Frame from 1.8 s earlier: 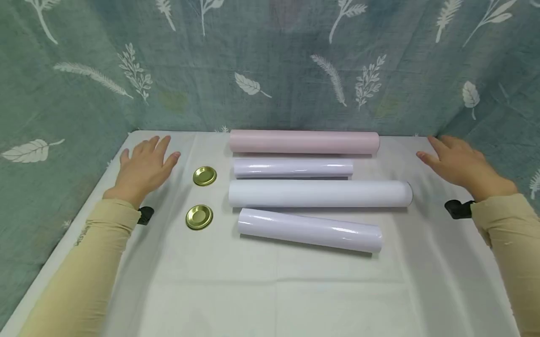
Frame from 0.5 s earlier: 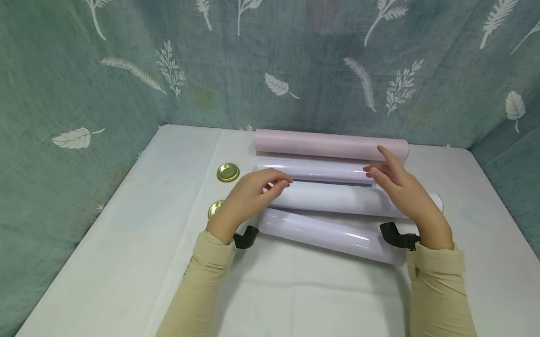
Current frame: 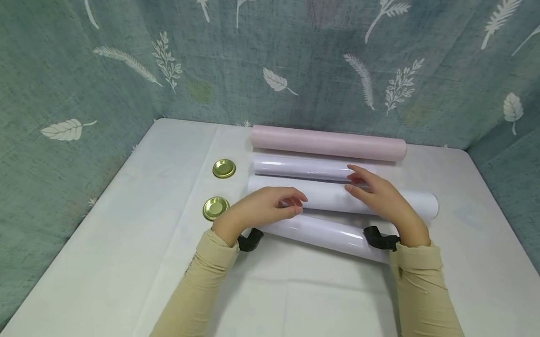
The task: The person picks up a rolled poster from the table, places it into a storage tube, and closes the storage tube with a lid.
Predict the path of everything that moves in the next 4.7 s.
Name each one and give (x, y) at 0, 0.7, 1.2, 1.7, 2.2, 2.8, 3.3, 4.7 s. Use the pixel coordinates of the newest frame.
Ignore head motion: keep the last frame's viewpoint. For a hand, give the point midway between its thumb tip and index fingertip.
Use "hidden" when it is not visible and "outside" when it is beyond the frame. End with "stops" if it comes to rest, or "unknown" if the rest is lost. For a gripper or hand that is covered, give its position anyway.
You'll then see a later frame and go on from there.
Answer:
glossy lavender rolled poster: (325, 234) (325, 240) (326, 238) (308, 224) (295, 212) (284, 215) (267, 191) (215, 185)
white storage tube: (341, 198) (343, 199) (345, 198) (350, 197) stops
left hand: (293, 205) (289, 226) (280, 225) (258, 210) (239, 196) (229, 177) (209, 154) (150, 152)
right hand: (336, 176) (331, 192) (332, 194) (337, 191) (338, 191) (335, 195) (329, 195) (329, 194)

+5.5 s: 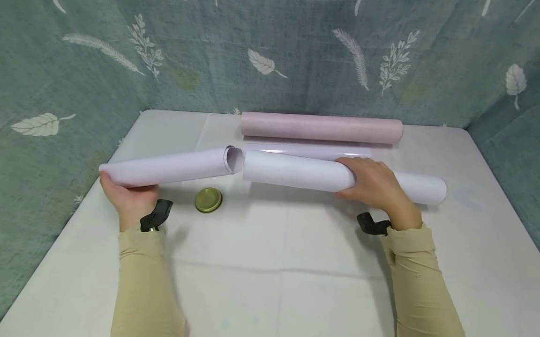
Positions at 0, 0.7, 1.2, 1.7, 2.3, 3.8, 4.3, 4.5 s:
glossy lavender rolled poster: (187, 171) (175, 165) (176, 164) (179, 150) (176, 144) (171, 121) (160, 118) (150, 125)
white storage tube: (344, 178) (342, 175) (339, 176) (336, 173) (336, 171) stops

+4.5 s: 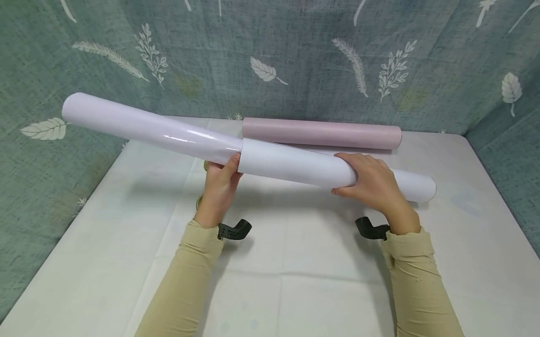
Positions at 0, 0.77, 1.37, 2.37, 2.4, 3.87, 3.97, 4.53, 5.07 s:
glossy lavender rolled poster: (155, 129) (167, 133) (172, 133) (165, 134) (163, 134) (176, 141) (175, 139) (186, 146) (187, 147)
white storage tube: (339, 172) (342, 171) (342, 174) (341, 178) (340, 178) (341, 180) (340, 181) (343, 183) (344, 184)
left hand: (226, 149) (223, 144) (228, 150) (221, 148) (220, 147) (197, 142) (190, 140) (189, 145) (174, 145)
right hand: (323, 174) (325, 173) (324, 176) (310, 178) (310, 178) (309, 178) (308, 180) stops

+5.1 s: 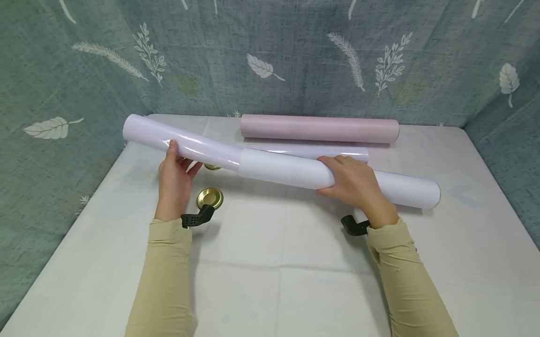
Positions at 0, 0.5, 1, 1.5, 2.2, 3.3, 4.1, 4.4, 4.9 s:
glossy lavender rolled poster: (186, 144) (191, 150) (190, 155) (192, 161) (194, 165) (197, 167) stops
left hand: (172, 142) (162, 143) (139, 147) (141, 154) (141, 156) (152, 160) stops

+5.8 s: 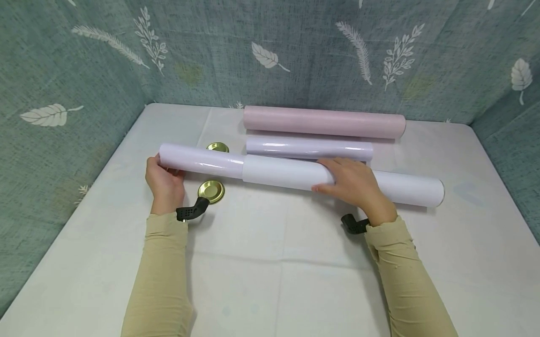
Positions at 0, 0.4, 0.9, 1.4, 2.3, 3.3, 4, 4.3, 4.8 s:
left hand: (156, 152) (158, 152) (159, 151) (162, 151) (164, 149) (166, 149) (166, 147) (168, 148) (173, 148)

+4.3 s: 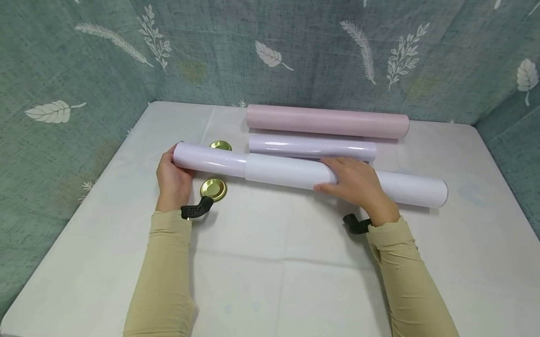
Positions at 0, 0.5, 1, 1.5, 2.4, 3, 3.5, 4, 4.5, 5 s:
glossy lavender rolled poster: (212, 160) (214, 161) (215, 161) (217, 161) (218, 161) (219, 162) (220, 162) stops
left hand: (171, 146) (176, 146) (176, 143) (181, 143) (183, 144) (186, 144) (188, 144) unknown

